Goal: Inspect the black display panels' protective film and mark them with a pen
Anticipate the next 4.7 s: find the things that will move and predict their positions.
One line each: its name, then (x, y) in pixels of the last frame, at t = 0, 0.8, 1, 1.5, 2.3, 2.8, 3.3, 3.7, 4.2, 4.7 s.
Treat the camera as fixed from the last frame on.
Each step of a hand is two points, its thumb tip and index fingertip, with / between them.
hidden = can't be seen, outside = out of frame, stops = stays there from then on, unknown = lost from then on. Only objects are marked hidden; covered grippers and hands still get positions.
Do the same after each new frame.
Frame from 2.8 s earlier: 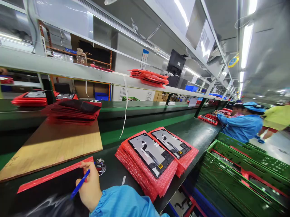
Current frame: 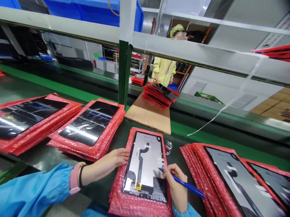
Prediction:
blue pen: (182, 183) (180, 180) (180, 179) (205, 184) (248, 176) (222, 148) (213, 153) (217, 162) (218, 163) (218, 165)
black display panel: (146, 166) (147, 166) (147, 165) (152, 157) (174, 125) (175, 123) (177, 116) (185, 118) (189, 119) (176, 120)
left hand: (128, 163)/(134, 152) (132, 158)/(132, 151) (140, 156)/(139, 153) (149, 150)/(148, 136) (160, 116)/(161, 107) (159, 125)/(167, 124) (169, 152)/(185, 157) (175, 154)/(178, 149) (148, 109)/(149, 113) (140, 104)/(140, 108)
right hand: (164, 166)/(166, 174) (163, 167)/(169, 179) (167, 164)/(169, 176) (194, 162)/(184, 161) (204, 135)/(199, 137) (210, 132)/(192, 128) (192, 138)/(187, 125) (202, 143)/(196, 129) unknown

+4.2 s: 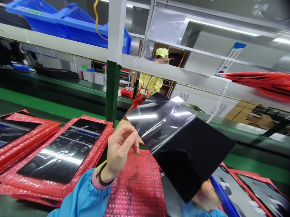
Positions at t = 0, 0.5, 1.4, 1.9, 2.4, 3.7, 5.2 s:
blue pen: (214, 190) (215, 192) (189, 183) (196, 196) (210, 205) (183, 184) (263, 194)
black display panel: (180, 143) (167, 142) (143, 125) (144, 140) (139, 141) (150, 154) (184, 170)
left hand: (138, 133)/(139, 137) (129, 128)/(129, 131) (111, 127)/(113, 130) (109, 122)/(109, 127) (109, 120)/(108, 125) (131, 138)/(137, 144) (151, 163)/(153, 138)

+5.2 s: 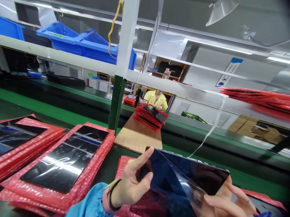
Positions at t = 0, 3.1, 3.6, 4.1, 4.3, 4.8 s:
blue pen: (264, 215) hidden (225, 191) (212, 182) (197, 176) (156, 184)
black display panel: (184, 184) (172, 189) (175, 191) (174, 192) (168, 197) (131, 214)
left hand: (152, 175)/(154, 149) (153, 174)/(150, 137) (151, 155)/(151, 135) (151, 153)/(152, 135) (145, 153)/(148, 137) (106, 208)/(110, 192)

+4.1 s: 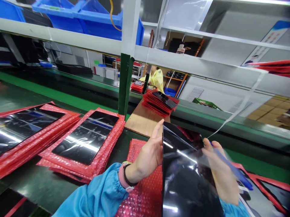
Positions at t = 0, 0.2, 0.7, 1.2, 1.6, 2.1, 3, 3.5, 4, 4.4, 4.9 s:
blue pen: (231, 168) (213, 160) (167, 164) (169, 172) (178, 161) (184, 167) (180, 198) (180, 197) (208, 203) (234, 206) (230, 182)
black display panel: (188, 174) (182, 177) (144, 184) (140, 189) (140, 191) (105, 160) (84, 137) stops
black display panel: hidden hidden hidden hidden hidden (147, 187) (147, 187) (146, 184) (149, 179) (162, 162) (173, 139)
red bubble wrap sleeve: (145, 186) (145, 186) (145, 186) (142, 190) (143, 195) (108, 167) (85, 141) stops
left hand: (164, 136)/(163, 120) (158, 136)/(159, 121) (122, 179)/(125, 167) (129, 181)/(126, 173) (140, 163)/(137, 165) (102, 142)/(109, 129) (129, 177)/(131, 168) (136, 169)/(134, 166) (147, 171)/(148, 155) (158, 146)/(157, 137) (164, 135)/(163, 137)
right hand: (203, 147)/(213, 144) (195, 149)/(203, 137) (160, 157)/(163, 151) (167, 163)/(170, 155) (173, 152)/(171, 151) (179, 157)/(182, 156) (158, 185)/(166, 201) (159, 187)/(169, 202) (190, 178)/(184, 175) (203, 175)/(191, 165) (199, 152)/(199, 147)

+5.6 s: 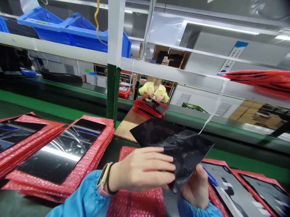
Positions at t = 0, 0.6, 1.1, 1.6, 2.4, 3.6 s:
blue pen: (210, 177) (223, 189) (218, 180) (181, 172) (200, 185) (222, 205)
black display panel: (172, 148) (186, 150) (165, 140) (142, 130) (150, 131) (143, 143)
left hand: (165, 180)/(179, 180) (146, 134)/(146, 139) (128, 126)/(126, 126) (119, 155)/(119, 157) (109, 122)/(112, 120) (110, 120)/(109, 123)
right hand: (197, 162)/(183, 155) (209, 171)/(194, 148) (197, 155)/(184, 144) (158, 162)/(190, 141) (178, 175)/(184, 140) (187, 175)/(178, 167)

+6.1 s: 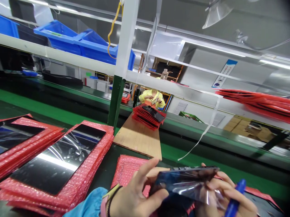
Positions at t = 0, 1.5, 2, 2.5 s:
blue pen: hidden (215, 186) (211, 183) (200, 176)
black display panel: (186, 190) (169, 190) (168, 191) (165, 199)
left hand: (164, 197)/(156, 162) (149, 151)/(160, 146) (149, 150)/(157, 142) (147, 149)/(155, 142)

